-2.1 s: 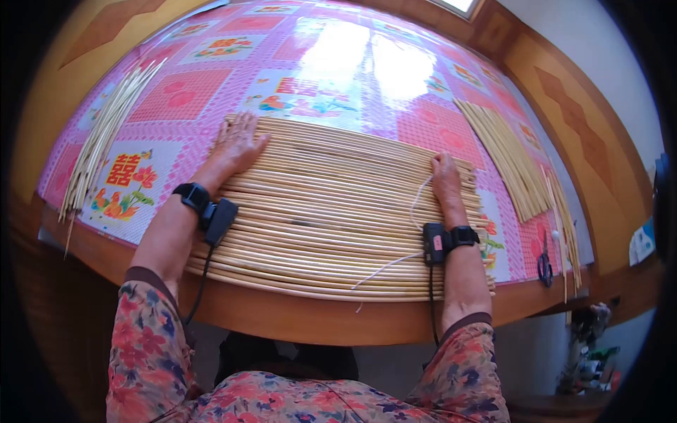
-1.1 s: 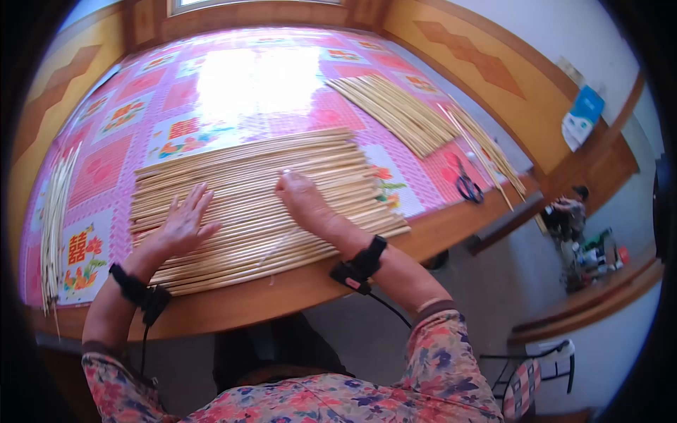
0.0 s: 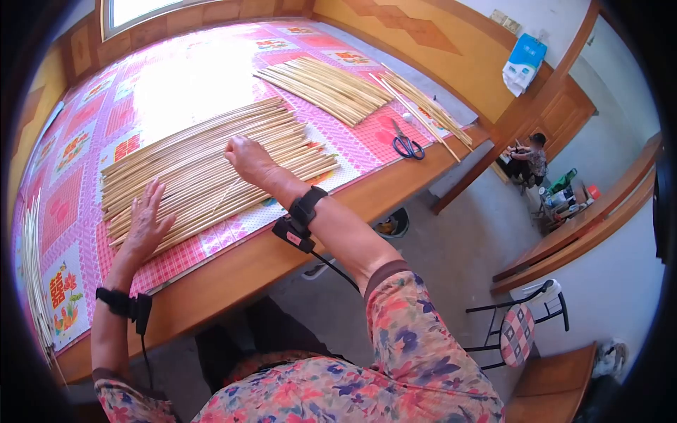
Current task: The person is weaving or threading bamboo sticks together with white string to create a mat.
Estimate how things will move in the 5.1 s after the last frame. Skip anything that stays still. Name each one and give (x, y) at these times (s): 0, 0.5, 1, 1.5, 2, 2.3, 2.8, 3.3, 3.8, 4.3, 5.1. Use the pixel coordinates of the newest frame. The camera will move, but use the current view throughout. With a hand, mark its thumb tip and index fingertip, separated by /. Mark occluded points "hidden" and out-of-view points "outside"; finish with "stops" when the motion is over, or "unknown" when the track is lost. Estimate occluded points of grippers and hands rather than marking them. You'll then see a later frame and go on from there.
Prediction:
white string with needle: (231, 188) (242, 242) (120, 308) (327, 144) (316, 185) (319, 188) (308, 201) (290, 242) (254, 298) (234, 292) (233, 297)
left hand: (168, 213)/(159, 183) (137, 260)/(143, 229) (115, 303)/(126, 305) (104, 300)/(109, 305) (109, 309)/(110, 313) (108, 309)/(109, 312) (103, 312)/(102, 311) (103, 300)/(102, 296) (136, 268)/(129, 262) (137, 269)/(132, 263) (134, 263)/(130, 259)
right hand: (227, 151)/(229, 152) (143, 252)/(145, 245) (100, 274)/(103, 274) (357, 108)/(350, 113) (356, 138)/(350, 138) (363, 133)/(357, 136) (353, 127)/(351, 128) (389, 111)/(378, 113) (222, 234)/(222, 237) (196, 264)/(199, 264) (183, 265)/(190, 265)

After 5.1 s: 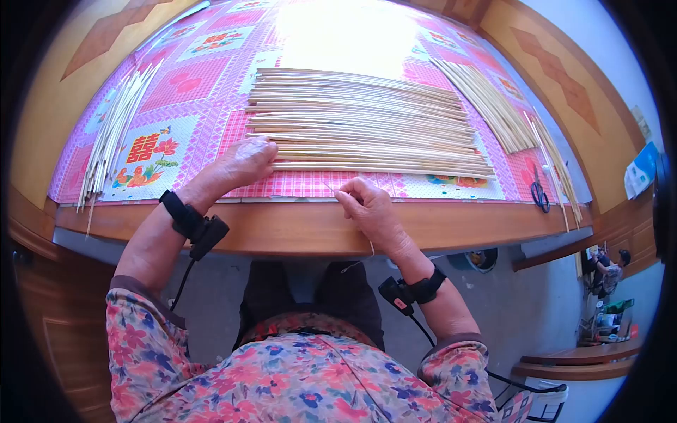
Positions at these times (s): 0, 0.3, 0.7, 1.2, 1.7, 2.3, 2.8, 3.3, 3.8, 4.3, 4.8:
white string with needle: (370, 245) (361, 250) (347, 252) (360, 218) (362, 218) (361, 221) (344, 254) (331, 259) (337, 259) stops
left hand: (268, 162)/(265, 157) (268, 164)/(265, 159) (274, 169)/(274, 162) (275, 169)/(275, 165) (291, 174)/(290, 169) (298, 167)/(297, 162) (300, 171)/(298, 166) stops
right hand: (338, 191)/(342, 194) (333, 188)/(336, 192) (321, 188)/(325, 187) (365, 148)/(362, 151) (357, 151)/(357, 156) (357, 159)/(355, 164) (324, 186)/(330, 185) (320, 186)/(325, 182) (321, 188)/(324, 182) (320, 186)/(322, 186) (321, 188)/(323, 179)

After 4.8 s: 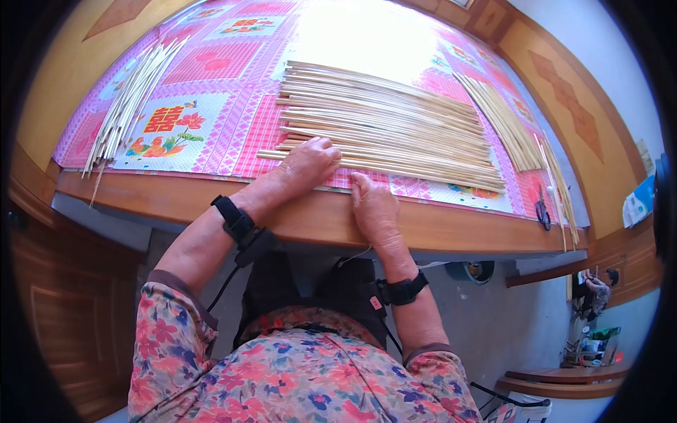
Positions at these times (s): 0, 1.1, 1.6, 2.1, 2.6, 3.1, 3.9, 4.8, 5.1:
row of bamboo sticks forming a mat: (387, 123) (386, 122) (385, 121) (383, 120) (382, 119) (382, 121) (378, 116) stops
white string with needle: (365, 250) (367, 246) (369, 245) (367, 245) (368, 242) (369, 234) (368, 238) (368, 227) (366, 222)
left hand: (336, 163)/(334, 157) (336, 164)/(334, 159) (333, 167)/(335, 162) (335, 168)/(336, 163) (338, 166)/(338, 162) (339, 167)/(340, 162) (338, 165)/(343, 159) stops
right hand: (353, 181)/(355, 173) (354, 181)/(354, 175) (354, 177)/(355, 175) (356, 172)/(359, 176) (356, 170)/(361, 175) (356, 174)/(359, 176) (361, 168)/(364, 173) (366, 161)/(371, 166) (360, 165)/(363, 168)

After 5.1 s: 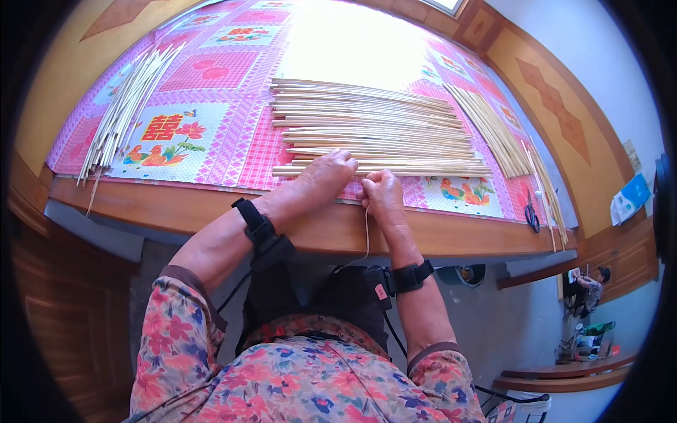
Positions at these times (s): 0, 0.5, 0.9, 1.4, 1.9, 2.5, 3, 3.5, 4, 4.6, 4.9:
row of bamboo sticks forming a mat: (376, 128) (374, 129) (376, 127) (375, 127) (373, 127) (371, 133) (381, 136) stops
white string with needle: (367, 231) (367, 232) (364, 226) (367, 222) (366, 217) (350, 166) (347, 161) (349, 158) (351, 155) (375, 160) (381, 164)
left hand: (347, 173)/(348, 167) (344, 178)/(347, 173) (349, 177)/(354, 171) (345, 177)/(346, 171) (336, 177)/(344, 169) (329, 177)/(329, 171) (332, 169)/(329, 165) (330, 170)/(333, 161) (333, 169)/(335, 160) (325, 159)/(327, 153) (322, 163)/(322, 158)
right hand: (361, 176)/(363, 179) (364, 168)/(368, 171) (363, 168)/(363, 170) (373, 159)/(378, 161) (351, 162)/(351, 163) (432, 92)/(433, 92) (357, 160)/(357, 150) (355, 151)/(356, 151) (359, 143)/(361, 142) (419, 146)/(412, 144) (451, 150)/(444, 140)

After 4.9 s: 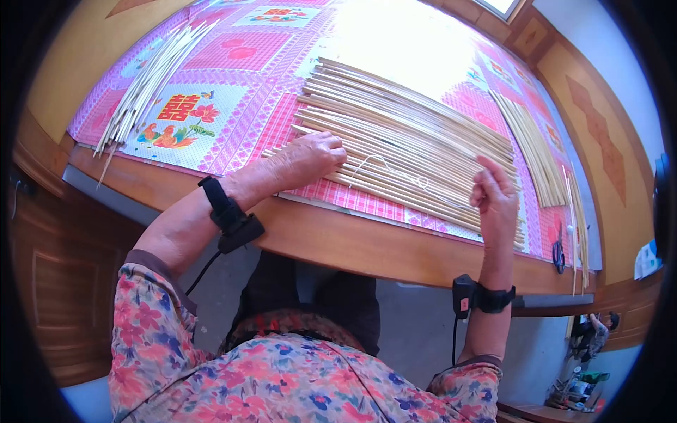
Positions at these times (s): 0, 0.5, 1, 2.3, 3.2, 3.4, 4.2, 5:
white string with needle: (400, 173) (394, 175) (394, 176) (396, 175) (340, 269) (346, 254) (348, 245) (347, 246)
right hand: (483, 170)/(476, 157) (444, 170)/(441, 159) (440, 170)/(436, 159) (443, 167)/(441, 157) (379, 202)/(380, 203) (367, 187)/(367, 190) (356, 192)/(359, 186) (355, 190)/(358, 185)

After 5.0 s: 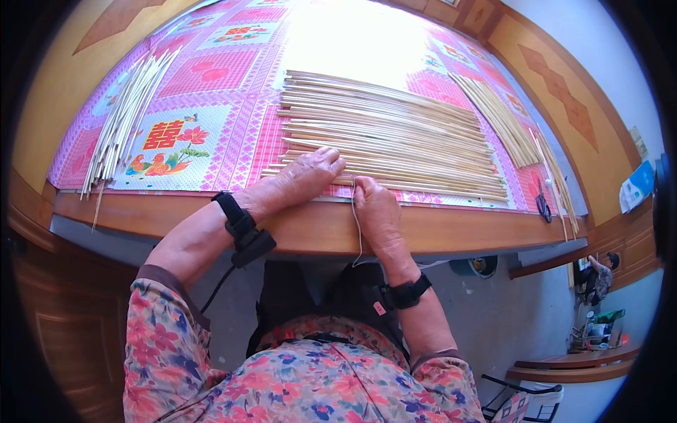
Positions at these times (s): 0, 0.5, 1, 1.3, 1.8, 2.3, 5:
row of bamboo sticks forming a mat: (389, 134) (387, 132) (383, 131) (380, 129) (376, 121) (371, 119) (368, 125)
white string with needle: (360, 235) (360, 243) (360, 240) (359, 239) (354, 232) (355, 226) (377, 148)
right hand: (356, 182)/(357, 177) (355, 179)/(358, 178) (356, 177)/(359, 177) (355, 173)/(359, 175) (357, 162)/(362, 166) (357, 164)/(359, 165) (414, 90)/(407, 84)

